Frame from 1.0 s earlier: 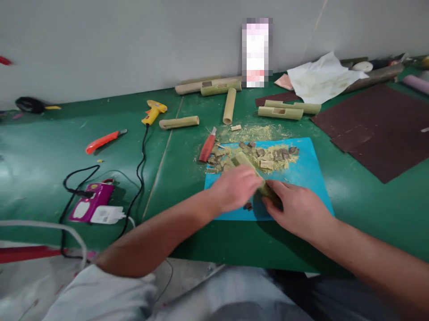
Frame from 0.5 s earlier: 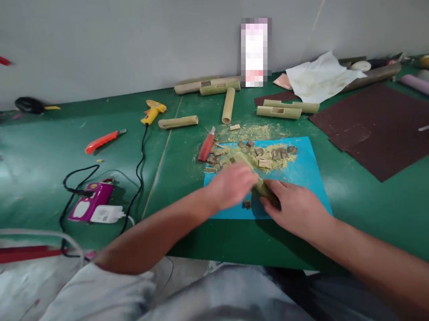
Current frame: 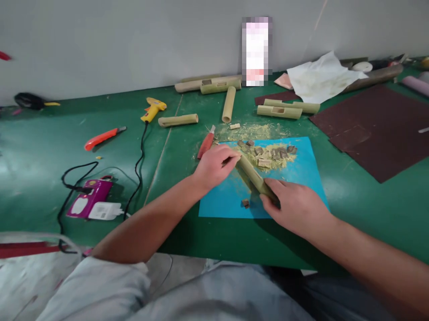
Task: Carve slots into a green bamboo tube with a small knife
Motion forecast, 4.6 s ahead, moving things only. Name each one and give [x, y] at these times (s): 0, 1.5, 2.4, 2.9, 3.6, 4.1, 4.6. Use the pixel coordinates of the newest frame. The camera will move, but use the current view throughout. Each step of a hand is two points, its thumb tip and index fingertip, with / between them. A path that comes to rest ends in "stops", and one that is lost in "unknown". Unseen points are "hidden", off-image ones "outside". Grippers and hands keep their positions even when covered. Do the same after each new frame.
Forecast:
slotted green bamboo tube: [253, 175] [253, 186] stops
dark brown sandpaper strip: [351, 137] [351, 137] [356, 135] [359, 133] [285, 127] [229, 178] [240, 175]
left hand: [243, 159]/[243, 162] [241, 159]/[244, 161] [242, 160]/[245, 163] [243, 162]/[246, 163] [243, 160]/[248, 152] [247, 158]/[248, 152] [244, 149]/[243, 157]
right hand: [268, 195]/[268, 193] [335, 139]/[372, 112] [334, 143]/[368, 117] [360, 129]/[369, 112] [308, 125]/[311, 133] [252, 162]/[258, 163] [258, 162]/[255, 157]

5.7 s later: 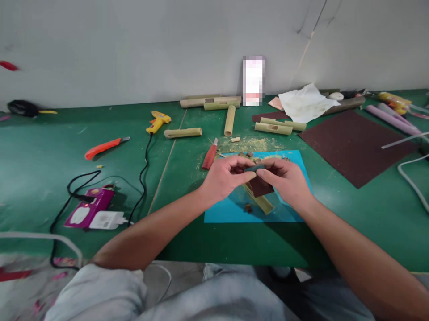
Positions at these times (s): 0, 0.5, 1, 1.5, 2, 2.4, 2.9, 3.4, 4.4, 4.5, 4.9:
dark brown sandpaper strip: [259, 181] [261, 183] [258, 184] [259, 186] [260, 189] [261, 194] [256, 196] [256, 200] [258, 197] [259, 196] [254, 179]
left hand: [257, 173]/[254, 168] [255, 172]/[253, 172] [252, 172]/[253, 173] [253, 175]/[250, 177] [254, 177]/[248, 182] [255, 180]/[246, 186] [250, 180]/[241, 186] [250, 182]/[239, 190] [252, 180]/[237, 190] [252, 177]/[237, 189] [249, 170]/[247, 163]
right hand: [257, 170]/[259, 172] [259, 169]/[265, 175] [259, 171]/[262, 175] [257, 171]/[260, 177] [257, 173]/[265, 180] [255, 177]/[263, 183] [253, 179]/[259, 182] [252, 182]/[261, 186] [256, 177]/[267, 185] [257, 175]/[267, 183] [254, 176]/[260, 179]

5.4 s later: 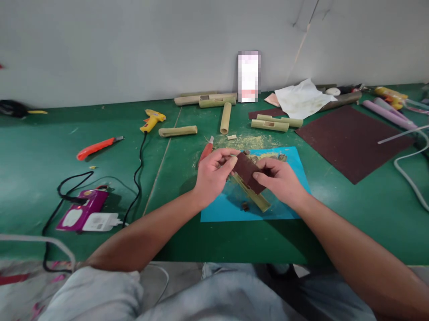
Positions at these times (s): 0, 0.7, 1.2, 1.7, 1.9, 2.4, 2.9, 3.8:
dark brown sandpaper strip: [250, 173] [253, 179] [255, 189] [256, 188] [255, 186] [254, 184] [264, 172] [307, 143]
small sandpaper scrap: hidden hidden hidden hidden hidden hidden [226, 164] [223, 154]
left hand: [236, 159]/[238, 154] [243, 165]/[243, 156] [251, 170]/[237, 185] [247, 166]/[234, 184] [247, 166]/[232, 183] [246, 164]/[227, 180] [230, 151]/[222, 171] [227, 154]/[234, 155]
right hand: [253, 176]/[257, 177] [251, 173]/[258, 180] [247, 179]/[256, 187] [247, 177]/[255, 184] [245, 181]/[256, 186] [245, 183]/[254, 188] [255, 167]/[259, 172] [290, 140]/[292, 126]

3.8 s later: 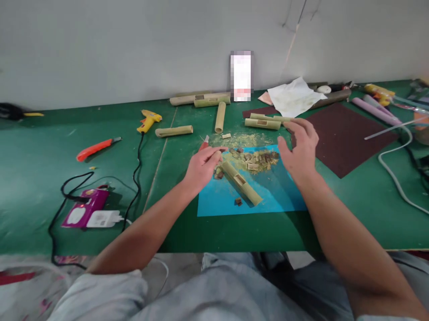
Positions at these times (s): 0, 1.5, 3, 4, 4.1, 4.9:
small sandpaper scrap: [217, 152] [217, 164] [220, 171] [219, 170] [220, 169] [228, 171]
left hand: [221, 152]/[228, 154] [224, 162]/[226, 162] [227, 168]/[230, 165] [228, 168]/[230, 165] [228, 167]/[230, 165] [233, 169]/[235, 167]
right hand: [281, 138]/[282, 124] [254, 165]/[245, 159] [245, 193]/[252, 192] [244, 190]/[252, 189] [245, 190]/[252, 189] [249, 188]/[256, 189]

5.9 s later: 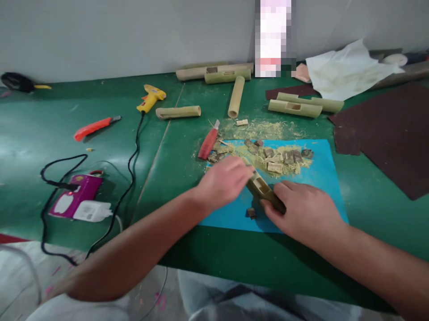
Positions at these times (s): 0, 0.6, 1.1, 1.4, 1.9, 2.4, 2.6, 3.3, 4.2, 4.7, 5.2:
small sandpaper scrap: [250, 169] [256, 174] [246, 169] [247, 167] [254, 176] [248, 169] [241, 166] [250, 173] [249, 179] [247, 178] [243, 176]
right hand: [268, 199]/[278, 204] [268, 198]/[277, 202] [267, 197]/[276, 201] [266, 197]/[276, 200] [266, 197]/[276, 201] [266, 196]/[278, 201] [268, 197]/[278, 202] [267, 197]/[278, 201] [265, 201]/[270, 198] stops

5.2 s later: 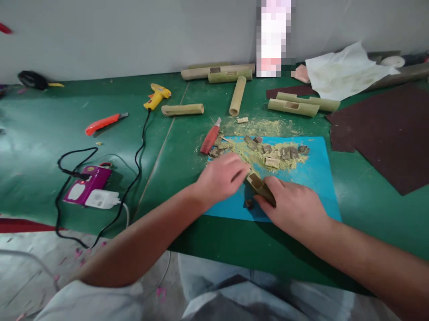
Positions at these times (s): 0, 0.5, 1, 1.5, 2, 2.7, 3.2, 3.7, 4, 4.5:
small sandpaper scrap: [242, 170] [241, 169] [237, 163] [243, 172] [247, 174] [246, 170] [236, 160] [237, 161] [238, 161] [249, 168]
left hand: [248, 168]/[246, 174] [250, 170]/[247, 177] [246, 166]/[245, 172] [247, 167]/[245, 173] [247, 168]/[247, 172] [246, 167]/[249, 167] [244, 160]/[245, 162] [248, 165]/[248, 168] [246, 164]/[247, 166] [250, 170]/[250, 171]
right hand: [262, 195]/[268, 193] [262, 194]/[269, 195] [262, 194]/[269, 194] [262, 194]/[269, 194] [261, 194]/[269, 194] [264, 190]/[269, 190] [266, 191]/[276, 197] stops

